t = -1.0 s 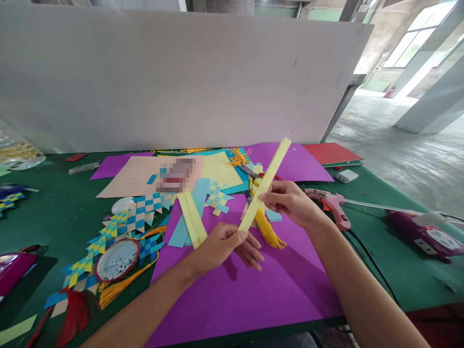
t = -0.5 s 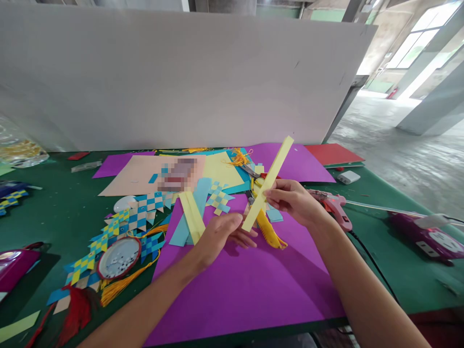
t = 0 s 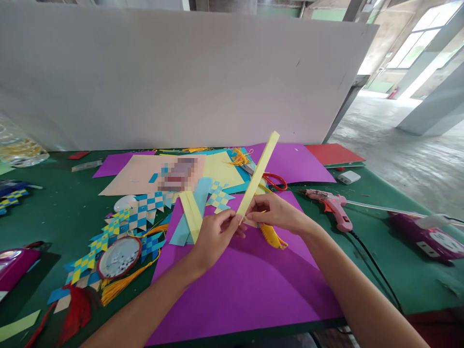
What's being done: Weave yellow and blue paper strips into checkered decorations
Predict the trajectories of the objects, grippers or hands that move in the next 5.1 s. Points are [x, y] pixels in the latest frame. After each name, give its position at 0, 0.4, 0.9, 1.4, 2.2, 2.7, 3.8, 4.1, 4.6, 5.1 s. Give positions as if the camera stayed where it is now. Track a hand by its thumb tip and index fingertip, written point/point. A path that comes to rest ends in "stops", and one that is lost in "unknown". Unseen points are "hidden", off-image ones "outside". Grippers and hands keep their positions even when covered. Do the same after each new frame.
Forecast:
yellow paper strip: [257, 176] [261, 177] [264, 185] [249, 205] [241, 220] [238, 236] [251, 209] [288, 183] [239, 227] [239, 227]
yellow paper strip: [190, 219] [190, 219] [190, 219] [190, 219] [190, 219] [190, 219] [190, 219] [190, 219] [195, 236] [207, 240]
yellow paper strip: [196, 217] [196, 217] [196, 217] [196, 217] [196, 217] [196, 217] [196, 217] [196, 217] [203, 229] [218, 234]
left hand: [244, 216]/[244, 228] [243, 218]/[244, 229] [247, 223]/[245, 236] [249, 223]/[247, 235] [250, 218]/[250, 227] [251, 220]/[248, 232] [253, 222]/[250, 232] [253, 225]/[256, 237] [205, 197]/[200, 186] [205, 195]/[205, 183]
right hand: [248, 217]/[248, 219] [245, 218]/[240, 220] [262, 204]/[264, 207] [255, 212]/[255, 214] [249, 217]/[250, 220] [256, 211]/[259, 214] [255, 193]/[265, 206] [294, 164]/[300, 178] [241, 207]/[236, 202] [222, 234]/[216, 221]

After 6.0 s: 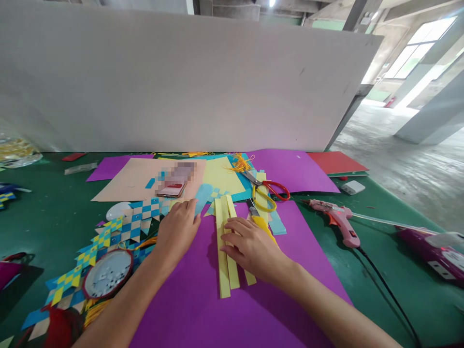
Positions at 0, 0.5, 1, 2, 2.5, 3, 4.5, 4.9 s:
light blue paper strip: [199, 206] [198, 214] [197, 224] [238, 222] [238, 220] [240, 222] [247, 224] [246, 237]
light blue paper strip: [189, 225] [191, 223] [194, 220] [202, 223] stops
left hand: [196, 213]/[197, 202] [189, 210]/[192, 198] [206, 209]/[204, 214] [232, 226]/[232, 235] [233, 227]/[237, 234] [236, 237]/[238, 242] [238, 239]/[234, 246] [241, 238]/[241, 243]
right hand: [222, 247]/[224, 246] [222, 247]/[226, 250] [223, 246]/[228, 249] [252, 205]/[255, 219] [251, 206]/[255, 219] [267, 195]/[266, 204] [239, 228]/[234, 225] [243, 217]/[235, 218]

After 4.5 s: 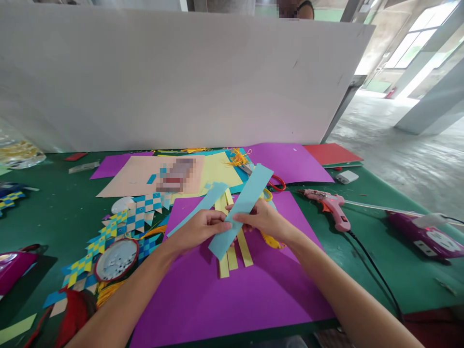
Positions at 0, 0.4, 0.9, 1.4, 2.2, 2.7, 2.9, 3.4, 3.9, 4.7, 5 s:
light blue paper strip: [241, 210] [239, 221] [227, 213] [228, 225] [226, 224] [223, 231] [222, 229] [217, 235] [211, 242] [204, 254] [204, 254]
left hand: [233, 224]/[230, 232] [236, 223]/[236, 228] [229, 216]/[227, 223] [232, 219]/[238, 223] [237, 224]/[240, 226] [237, 220]/[239, 223] [236, 217]/[234, 225] [236, 217]/[236, 227] stops
right hand: [234, 215]/[230, 212] [237, 204]/[230, 206] [239, 215]/[239, 216] [232, 224]/[225, 215] [230, 215]/[227, 211] [232, 207]/[244, 220] [233, 206]/[245, 218] [231, 208]/[241, 220] [231, 206]/[245, 219] [233, 204]/[239, 216] [232, 206]/[232, 214]

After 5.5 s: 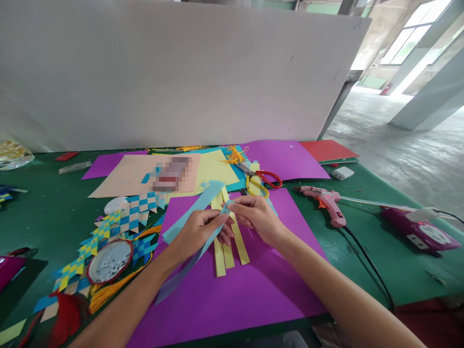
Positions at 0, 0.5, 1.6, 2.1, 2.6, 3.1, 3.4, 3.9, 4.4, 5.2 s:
light blue paper strip: [198, 254] [199, 253] [204, 249] [205, 249] [208, 248] [204, 249] [204, 249] [206, 247] [209, 252] [220, 241]
left hand: [231, 215]/[232, 229] [231, 216]/[232, 230] [230, 216]/[235, 229] [230, 215]/[236, 228] [231, 218]/[235, 232] [230, 221]/[232, 235] [230, 220]/[233, 235] [230, 218]/[232, 231] [234, 224]/[235, 238] [236, 227]/[241, 242]
right hand: [227, 205]/[226, 212] [228, 205]/[232, 215] [227, 209]/[239, 221] [227, 209]/[239, 220] [228, 206]/[241, 218] [231, 207]/[243, 217] [235, 199]/[242, 208] [228, 213]/[235, 219] [245, 193]/[250, 199] [238, 202]/[250, 210]

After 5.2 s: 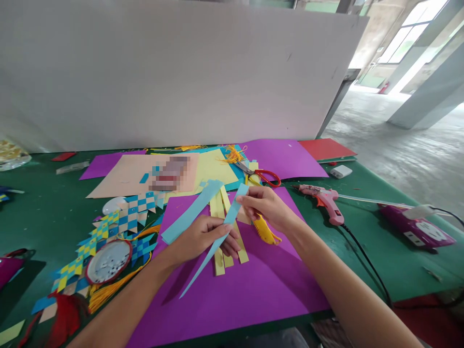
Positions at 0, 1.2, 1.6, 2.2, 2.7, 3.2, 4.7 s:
light blue paper strip: [218, 240] [219, 239] [223, 232] [223, 230] [223, 228] [226, 222] [238, 208]
right hand: [236, 201]/[248, 209] [225, 217]/[239, 222] [227, 214]/[243, 220] [228, 213]/[245, 218] [226, 218]/[237, 221] [228, 214]/[241, 219] [229, 215]/[244, 223]

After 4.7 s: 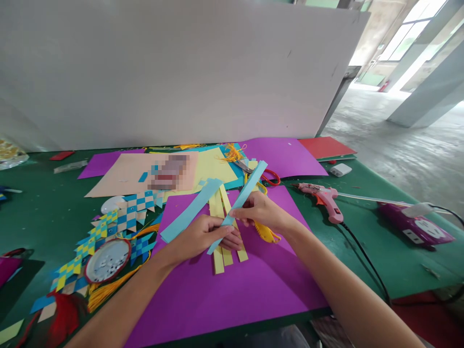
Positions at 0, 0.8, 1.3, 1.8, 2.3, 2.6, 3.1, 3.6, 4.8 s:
light blue paper strip: [237, 207] [236, 208] [238, 206] [245, 198] [247, 196] [247, 196] [247, 179] [245, 178] [248, 175]
left hand: [237, 228]/[242, 239] [236, 227]/[245, 241] [236, 228]/[242, 240] [237, 229]/[244, 240] [236, 228]/[244, 243] [235, 228]/[244, 241] [235, 226]/[242, 239] [236, 226]/[230, 231] [234, 223]/[229, 228]
right hand: [229, 214]/[243, 222] [228, 214]/[243, 222] [231, 213]/[245, 221] [238, 206]/[249, 214] [239, 203]/[250, 211] [239, 203]/[250, 210] [234, 208]/[246, 213] [234, 209]/[247, 213] [228, 215]/[239, 220]

